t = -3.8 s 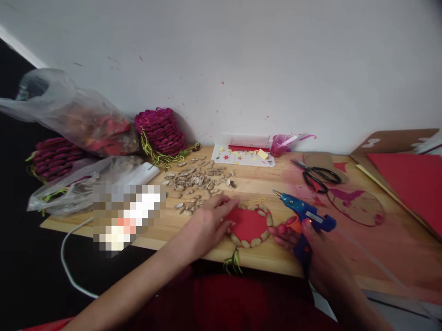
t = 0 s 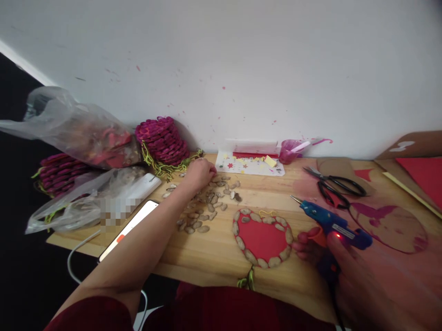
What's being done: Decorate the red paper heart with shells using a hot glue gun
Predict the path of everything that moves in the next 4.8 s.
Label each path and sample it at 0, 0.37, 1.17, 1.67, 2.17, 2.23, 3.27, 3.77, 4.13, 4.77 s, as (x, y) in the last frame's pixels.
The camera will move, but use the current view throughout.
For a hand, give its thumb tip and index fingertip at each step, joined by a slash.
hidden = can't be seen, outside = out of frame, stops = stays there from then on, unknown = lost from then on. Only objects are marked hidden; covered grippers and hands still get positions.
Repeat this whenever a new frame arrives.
blue hot glue gun: (331, 222) (333, 223) (329, 259) (317, 274) (315, 271) (314, 272) (314, 268) (312, 268) (318, 275) (310, 284)
beige pistachio shell: hidden hidden (247, 226) (243, 236) (243, 238) (242, 238) (241, 236) (242, 239) (237, 231) (237, 232)
left hand: (211, 173)/(215, 174) (218, 172)/(219, 172) (249, 234)/(244, 233) (243, 242)/(240, 238) (244, 245)/(242, 241) (244, 246)/(242, 241) (242, 242)/(239, 239) (244, 246)/(242, 240) (238, 238)/(232, 234) (237, 240)/(232, 234)
right hand: (320, 232)/(312, 234) (322, 231)/(313, 235) (322, 282)/(307, 297) (306, 296)/(299, 310) (306, 296)/(304, 320) (305, 296)/(302, 318) (305, 291)/(313, 329) (299, 287)/(311, 328) (304, 294)/(298, 307) (299, 308)/outside

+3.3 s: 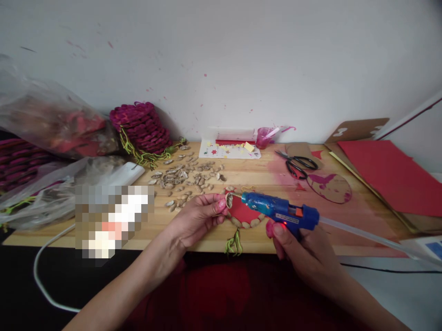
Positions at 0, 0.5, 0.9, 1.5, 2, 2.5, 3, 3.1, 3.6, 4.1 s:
blue hot glue gun: (281, 211) (280, 211) (284, 214) (278, 220) (278, 219) (281, 219) (279, 218) (282, 215) hidden hidden
left hand: (229, 203)/(226, 204) (231, 205)/(229, 204) (226, 199)/(220, 200) (226, 200)/(220, 200) (225, 200)/(221, 199) (227, 201)/(222, 199) (228, 201)/(223, 202) (227, 199)/(223, 199) (232, 196)/(234, 199) unknown
right hand: (275, 224)/(281, 250) (272, 223)/(280, 249) (275, 227)/(271, 239) (271, 234)/(279, 263) (270, 234)/(280, 263) (272, 233)/(282, 261) (272, 233)/(282, 261) (274, 227)/(279, 249) unknown

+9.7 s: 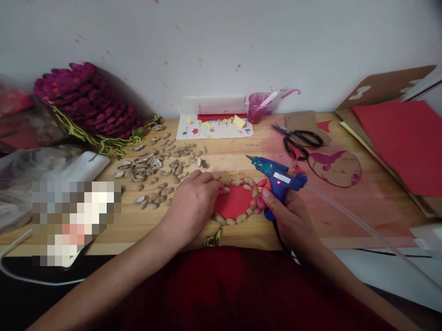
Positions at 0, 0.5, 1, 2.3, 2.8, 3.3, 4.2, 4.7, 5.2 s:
beige pistachio shell: hidden hidden hidden hidden (186, 160) (184, 173) (189, 195) (192, 205) (192, 205)
left hand: (218, 188)/(221, 191) (221, 204)/(227, 192) (225, 200)/(224, 196) (175, 145)/(179, 147) (183, 164)/(187, 159) (181, 180)/(187, 173) (182, 200)/(189, 201) (179, 197)/(182, 199) (184, 201)/(189, 203)
right hand: (262, 188)/(258, 188) (262, 190)/(261, 199) (260, 192)/(262, 203) (261, 190)/(260, 200) unknown

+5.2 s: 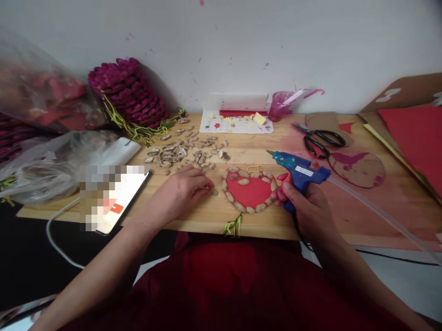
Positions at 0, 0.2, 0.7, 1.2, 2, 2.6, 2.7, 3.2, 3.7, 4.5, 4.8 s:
blue hot glue gun: (300, 168) (300, 169) (302, 168) (303, 172) (303, 201) (293, 211) (294, 211) (294, 208) (295, 206) (293, 205) (291, 209)
beige pistachio shell: (214, 192) (214, 192) (217, 185) (220, 177) (228, 182) (231, 185) (230, 185) (231, 187) (230, 187) (228, 186) (224, 180)
left hand: (210, 187)/(212, 190) (213, 188)/(214, 192) (215, 189)/(215, 196) (218, 181)/(215, 178) (226, 188)/(225, 188) (228, 191)/(227, 191) (229, 191)/(228, 191) (228, 192)/(229, 189) (229, 191)/(229, 189) (226, 191)/(226, 186) (222, 186)/(222, 183)
right hand: (282, 181)/(280, 184) (282, 181)/(279, 183) (283, 180)/(279, 180) (283, 184)/(280, 186) (284, 220)/(286, 246) (278, 228)/(281, 247) (279, 227)/(283, 248) (278, 225)/(281, 246) (279, 224)/(285, 247) (276, 222)/(278, 243) (276, 226)/(279, 245)

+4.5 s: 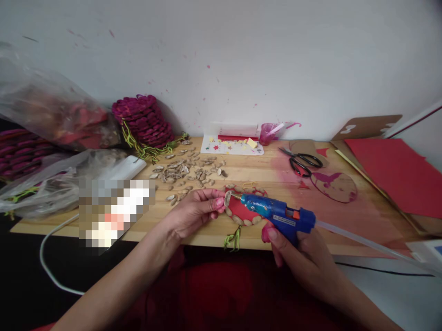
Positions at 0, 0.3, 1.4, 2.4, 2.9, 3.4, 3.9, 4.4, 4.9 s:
blue hot glue gun: (281, 214) (280, 217) (278, 223) (283, 216) (296, 191) (295, 186) stops
beige pistachio shell: (227, 199) (224, 194) (227, 194) (230, 192) (235, 195) (254, 195) stops
left hand: (226, 202)/(226, 199) (223, 198)/(223, 196) (227, 198)/(224, 193) (231, 197)/(229, 192) (237, 194)/(239, 193) (247, 192)/(249, 195) (255, 194)/(252, 198) (253, 193)/(251, 197) (247, 186)/(249, 188)
right hand: (269, 228)/(272, 249) (268, 232)/(272, 251) (267, 237)/(276, 264) (272, 230)/(280, 254) (281, 198)/(275, 199) (282, 192)/(275, 192) stops

